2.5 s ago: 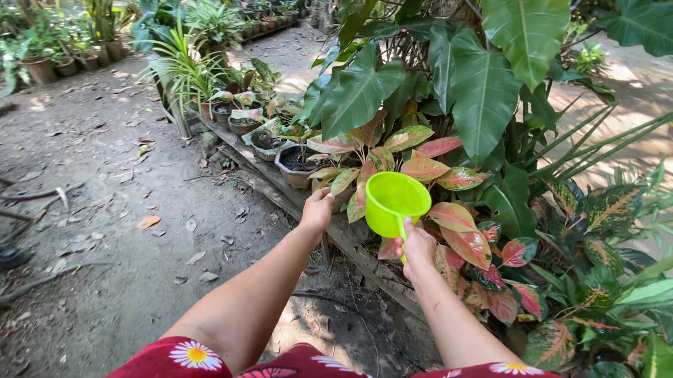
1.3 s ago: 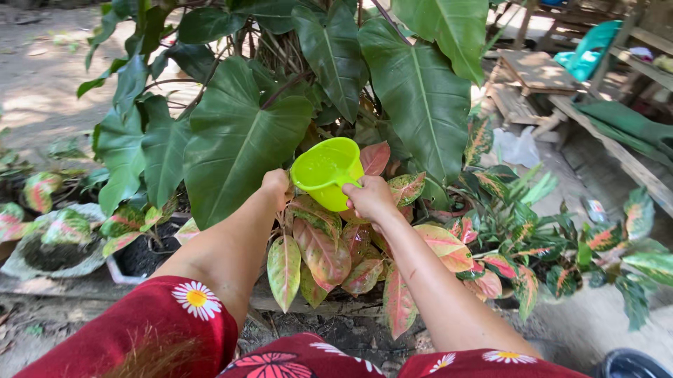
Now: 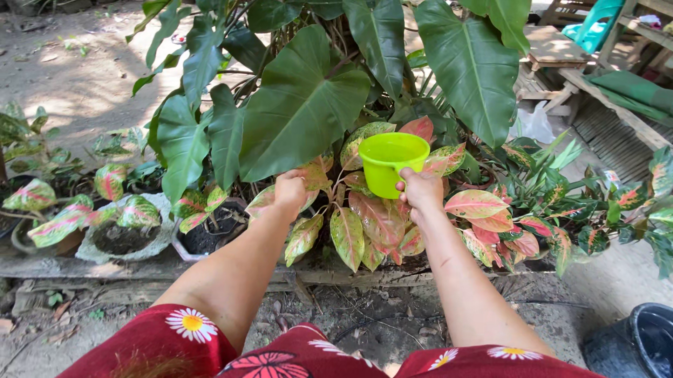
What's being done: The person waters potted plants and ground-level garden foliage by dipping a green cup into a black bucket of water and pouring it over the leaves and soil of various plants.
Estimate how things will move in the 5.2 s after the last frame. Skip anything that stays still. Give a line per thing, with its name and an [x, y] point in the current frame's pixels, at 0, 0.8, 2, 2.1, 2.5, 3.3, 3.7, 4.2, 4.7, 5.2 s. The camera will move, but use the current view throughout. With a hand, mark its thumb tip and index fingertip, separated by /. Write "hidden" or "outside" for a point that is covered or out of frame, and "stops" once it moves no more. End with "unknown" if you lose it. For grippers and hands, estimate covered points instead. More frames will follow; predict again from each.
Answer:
lime green plastic dipper cup: [393, 164] [342, 184] [330, 165] [333, 165] [332, 183] [278, 164] [282, 167] [282, 174] [280, 180] [286, 190]
left hand: [300, 183]/[307, 174] [264, 182]/[269, 175] [299, 150]/[304, 157] [297, 153]/[302, 157] [273, 172]/[276, 172] [235, 176]/[239, 179] [243, 176]/[248, 176] [248, 182]/[253, 178] [235, 184]/[241, 180] [230, 185]/[237, 182]
right hand: [402, 170]/[402, 175] [354, 171]/[355, 179] [321, 166]/[332, 168] [324, 166]/[337, 165] [337, 172]/[341, 177] [280, 183]/[282, 186] [281, 186]/[287, 187] [280, 197]/[294, 191] [278, 199]/[284, 200] [289, 200]/[292, 203]

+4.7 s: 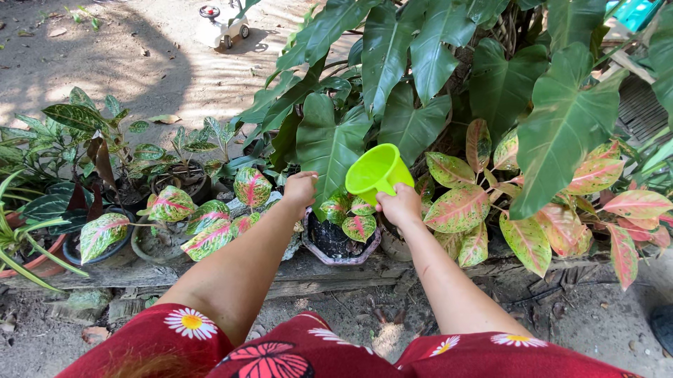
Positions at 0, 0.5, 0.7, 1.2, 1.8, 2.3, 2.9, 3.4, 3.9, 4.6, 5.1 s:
lime green plastic dipper cup: [379, 174] [383, 184] [373, 184] [339, 165] [275, 173] [289, 182] [286, 192] [300, 187] [298, 192] [230, 195] [216, 182]
left hand: [316, 178]/[318, 174] [314, 180]/[316, 176] [305, 181]/[308, 177] [280, 186]/[282, 180] [245, 185]/[250, 179] [232, 189]/[238, 181] [229, 201]/[235, 195] [225, 202]/[230, 198] [221, 209]/[228, 204] [169, 214]/[170, 204] [131, 213]/[138, 204]
right hand: [380, 194]/[383, 194] [388, 194]/[389, 197] [382, 187]/[383, 198] [356, 175]/[356, 185] [284, 196]/[289, 196] [288, 207]/[297, 205] [288, 205]/[293, 207] [296, 217]/[307, 208] [299, 202]/[301, 205] [240, 214]/[240, 212] [211, 209]/[222, 205]

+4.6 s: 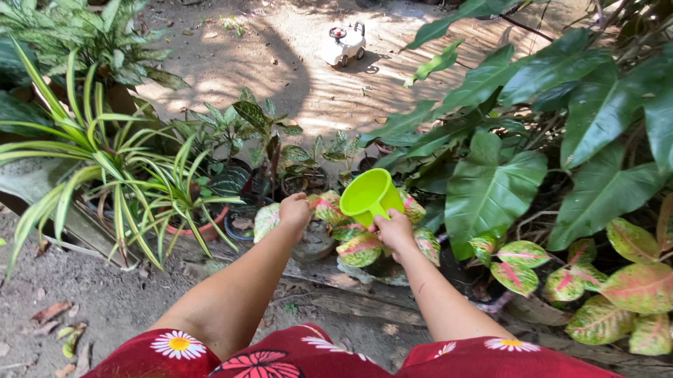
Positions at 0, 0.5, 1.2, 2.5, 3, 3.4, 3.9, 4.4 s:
lime green plastic dipper cup: [371, 198] [354, 183] [349, 196] [380, 209] [366, 211] [361, 210] [309, 176] [267, 165]
left hand: [306, 202]/[307, 192] [276, 193]/[281, 186] [282, 189]/[290, 188] [282, 200]/[291, 196] [284, 196]/[292, 193] [275, 196]/[283, 193] [239, 191]/[246, 186] [186, 197]/[194, 192]
right hand: [377, 218]/[375, 217] [345, 206]/[352, 205] [341, 220]/[354, 213] [370, 227]/[374, 228] [354, 239]/[365, 230] [358, 222]/[362, 220] [306, 205]/[308, 201] [263, 199]/[270, 186]

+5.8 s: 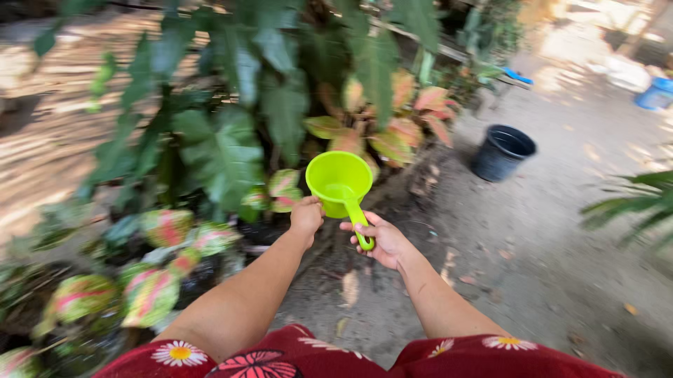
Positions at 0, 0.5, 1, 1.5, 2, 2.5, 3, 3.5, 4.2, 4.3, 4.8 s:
lime green plastic dipper cup: [340, 185] [448, 169] [481, 144] [518, 134] [558, 130] [571, 122] [567, 102] [581, 125] [561, 150] [556, 161] [529, 163]
left hand: [319, 205]/[322, 199] [420, 194]/[423, 189] [451, 171]/[455, 170] [482, 162]/[483, 161] [516, 157]/[518, 157] [530, 148]/[531, 149] [529, 124]/[529, 125] [535, 114]/[532, 113] [537, 115]/[534, 115] [535, 119]/[532, 119] [517, 141]/[515, 140]
right hand: [356, 228]/[350, 215] [455, 213]/[453, 200] [485, 189]/[485, 179] [524, 171]/[521, 164] [564, 168]/[559, 161] [576, 156]/[573, 151] [572, 128]/[570, 125] [586, 136]/[582, 139] [560, 166]/[559, 163] [555, 174]/[551, 174] [538, 177]/[537, 177]

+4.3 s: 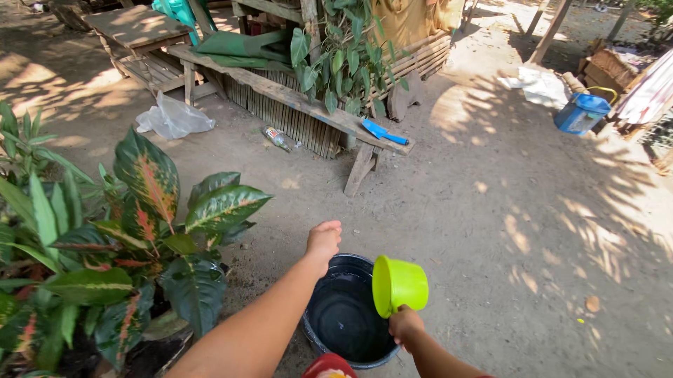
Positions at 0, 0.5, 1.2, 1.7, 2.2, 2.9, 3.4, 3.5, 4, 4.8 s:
lime green plastic dipper cup: [399, 287] [367, 277] [362, 275] [350, 223] [235, 184] outside hidden hidden hidden hidden
left hand: [339, 231]/[341, 224] [343, 243]/[344, 237] [329, 227]/[331, 222] [280, 202]/[276, 193] [155, 209]/[147, 201] outside unknown
right hand: [392, 322]/[392, 312] [377, 310]/[379, 305] [383, 289]/[374, 308] [372, 247]/[361, 263] [274, 199]/[270, 221] outside unknown

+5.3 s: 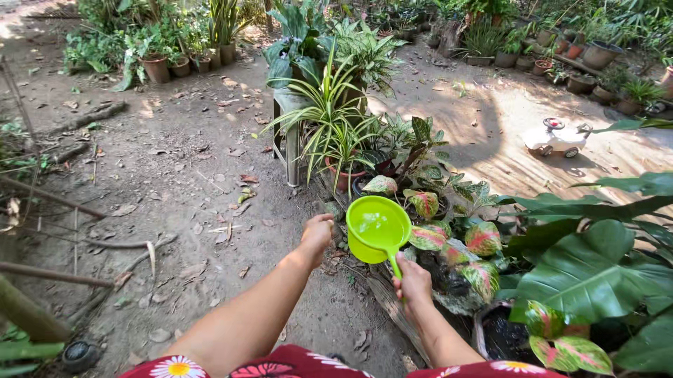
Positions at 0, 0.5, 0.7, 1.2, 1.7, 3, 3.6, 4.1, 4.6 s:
lime green plastic dipper cup: [377, 229] [377, 173] [383, 157] [388, 144] [394, 149] [391, 150] [374, 138] [368, 132] [364, 132]
left hand: [332, 222]/[335, 216] [338, 166]/[343, 165] [350, 157]/[352, 155] [374, 145]/[378, 144] [388, 153]/[393, 161] [352, 136]/[358, 137] [342, 127]/[347, 127] [330, 128]/[336, 128] [334, 126]/[340, 127]
right hand: [399, 252]/[393, 263] [393, 194]/[387, 203] [397, 175]/[392, 187] [395, 162]/[391, 168] [393, 159]/[398, 170] [392, 156]/[392, 170] [374, 147]/[376, 156] [363, 141]/[370, 148] [362, 140]/[366, 147]

